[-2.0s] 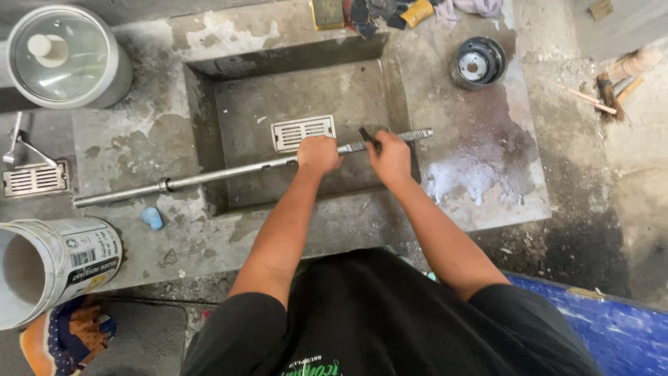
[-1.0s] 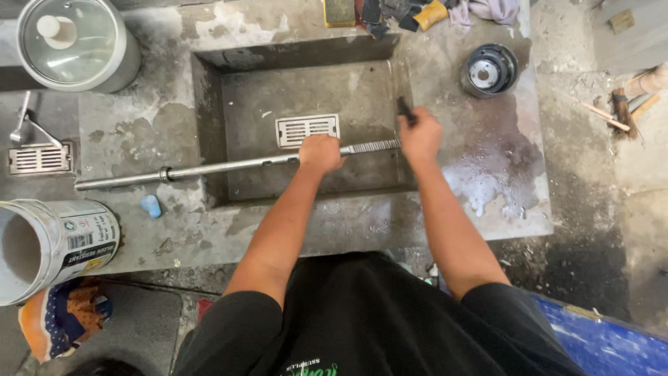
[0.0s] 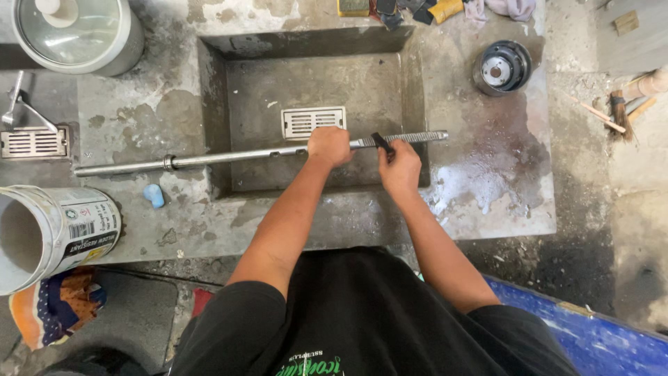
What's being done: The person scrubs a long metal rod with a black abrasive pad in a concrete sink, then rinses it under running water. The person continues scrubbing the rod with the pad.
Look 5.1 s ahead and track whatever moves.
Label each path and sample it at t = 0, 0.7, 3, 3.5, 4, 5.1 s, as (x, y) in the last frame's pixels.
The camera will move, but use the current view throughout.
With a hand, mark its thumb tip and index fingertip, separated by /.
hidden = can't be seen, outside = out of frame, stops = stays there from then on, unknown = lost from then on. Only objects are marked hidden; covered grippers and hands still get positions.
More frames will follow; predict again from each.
long metal rod with toothed end: (261, 154) (260, 153) (271, 151) (272, 152) (273, 152) (269, 170)
black abrasive pad: (383, 144) (378, 126) (406, 116) (406, 117) (423, 108) (412, 156)
right hand: (381, 149)/(389, 149) (377, 132)/(386, 131) (401, 117)/(411, 114) (405, 118)/(413, 112) (418, 104)/(426, 103) (405, 160)/(414, 161)

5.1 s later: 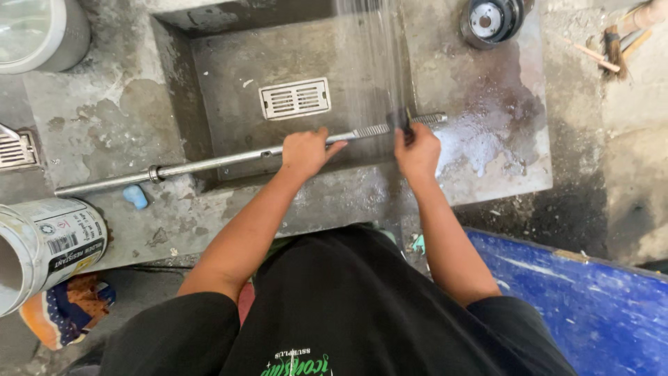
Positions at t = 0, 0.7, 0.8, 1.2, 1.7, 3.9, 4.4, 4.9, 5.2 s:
black abrasive pad: (401, 123) (370, 125) (388, 125) (409, 126) (415, 126) (433, 110) (432, 112) (430, 99) (379, 54)
left hand: (347, 143)/(321, 142) (353, 140)/(326, 140) (352, 141)/(326, 140) (352, 140)/(326, 138) (351, 138)/(325, 137) outside unknown
right hand: (395, 128)/(403, 129) (373, 128)/(384, 127) (387, 126)/(396, 126) (404, 121)/(409, 116) (413, 121)/(418, 114) (431, 117)/(438, 121) (429, 117)/(436, 117) (424, 100)/(431, 103) (374, 48)/(376, 42)

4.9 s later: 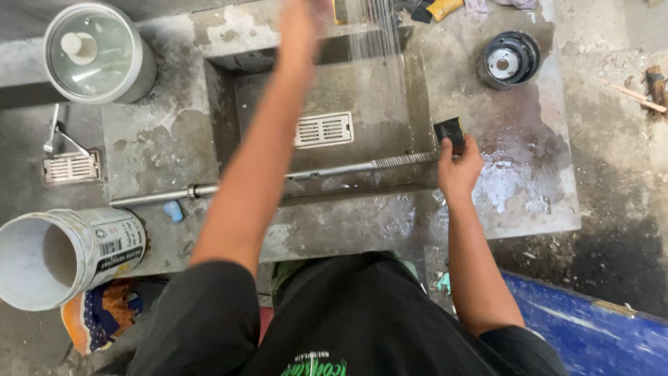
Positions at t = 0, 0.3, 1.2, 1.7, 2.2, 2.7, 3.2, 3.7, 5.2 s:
black abrasive pad: (450, 134) (400, 92) (431, 85) (418, 93) (423, 98) (424, 104) (397, 120) (428, 122) (439, 152)
left hand: outside/(336, 0) (392, 112)/(402, 114) (373, 111)/(400, 111) (380, 86)/(374, 115) (389, 96)/(391, 93) (387, 90)/(407, 92) (313, 7)/(305, 8) (285, 15)/(282, 29) (376, 310)/(402, 320)
right hand: (444, 134)/(452, 137) (396, 87)/(398, 81) (425, 73)/(426, 74) (415, 87)/(414, 84) (420, 94)/(418, 92) (421, 99)/(420, 98) (395, 121)/(409, 116) (425, 127)/(436, 127) (436, 155)/(447, 153)

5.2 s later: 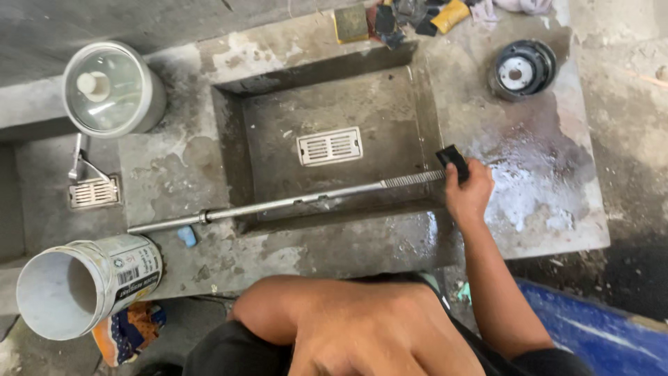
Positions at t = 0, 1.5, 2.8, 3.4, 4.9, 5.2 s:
long metal rod with toothed end: (303, 200) (298, 198) (299, 189) (305, 186) (276, 201) (276, 201)
black abrasive pad: (453, 163) (417, 176) (442, 155) (450, 149) (421, 166) (421, 170)
left hand: (389, 357)/(419, 364) (367, 193)/(348, 187) (400, 173)/(381, 165) (403, 170)/(386, 162) (382, 189)/(363, 184) (381, 190)/(363, 185)
right hand: (450, 167)/(461, 164) (416, 180)/(424, 180) (441, 164)/(453, 167) (451, 160)/(460, 161) (416, 172)/(428, 176) (416, 173)/(427, 177)

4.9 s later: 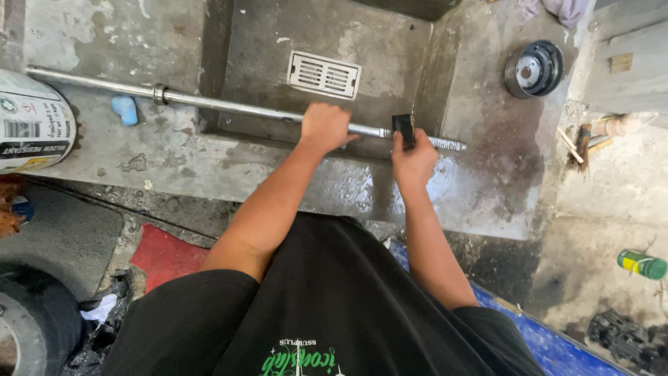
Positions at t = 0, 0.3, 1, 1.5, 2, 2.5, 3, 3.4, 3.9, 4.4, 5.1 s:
long metal rod with toothed end: (248, 110) (249, 109) (255, 110) (264, 111) (265, 111) (264, 112) (266, 113) (264, 113) (262, 113) (263, 111) (275, 112)
black abrasive pad: (404, 131) (403, 135) (395, 131) (390, 121) (391, 136) (389, 122) (389, 138) (391, 140) (389, 134) (416, 142) (392, 135)
left hand: (357, 140)/(339, 128) (355, 140)/(339, 128) (353, 140)/(333, 129) (352, 140)/(326, 128) (347, 138)/(327, 128) (347, 139)/(328, 128) (347, 141)/(328, 130) (349, 140)/(330, 130) (351, 141)/(330, 130) (357, 142)/(333, 125) (384, 126)/(376, 132)
right hand: (397, 134)/(406, 142) (397, 135)/(405, 143) (391, 133)/(398, 139) (388, 130)/(396, 136) (386, 134)/(394, 141) (386, 131)/(394, 139) (386, 136)/(393, 143) (388, 140)/(395, 146) (385, 137)/(393, 144) (407, 143)/(411, 149) (393, 146)/(389, 141)

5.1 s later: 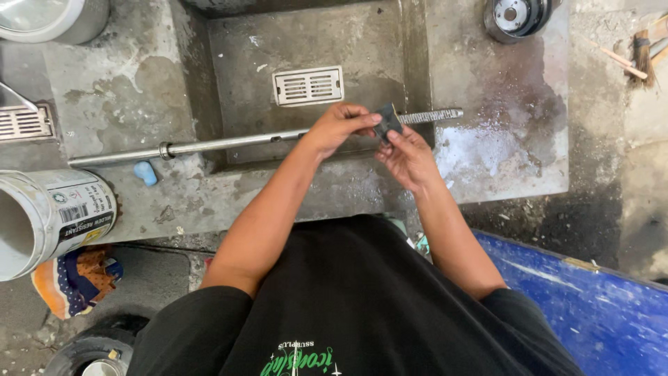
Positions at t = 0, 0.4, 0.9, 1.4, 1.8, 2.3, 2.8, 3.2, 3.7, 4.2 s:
black abrasive pad: (387, 123) (386, 131) (408, 109) (407, 118) (412, 116) (412, 125) (414, 142) (422, 143) (425, 98) (404, 105)
left hand: (376, 117)/(371, 125) (387, 116)/(367, 128) (388, 125)/(380, 116) (401, 133)/(411, 96) (402, 130)/(412, 102) (400, 133)/(407, 117) (403, 153)/(406, 139) (410, 148)/(409, 138) (403, 108)/(402, 101) (384, 113)/(381, 99)
right hand: (391, 133)/(385, 130) (396, 133)/(388, 136) (423, 118)/(415, 113) (424, 116)/(423, 121) (414, 127)/(427, 105) (416, 132)/(424, 116) (419, 145)/(424, 137) (414, 145)/(426, 135) (418, 108)/(421, 95) (399, 114)/(400, 113)

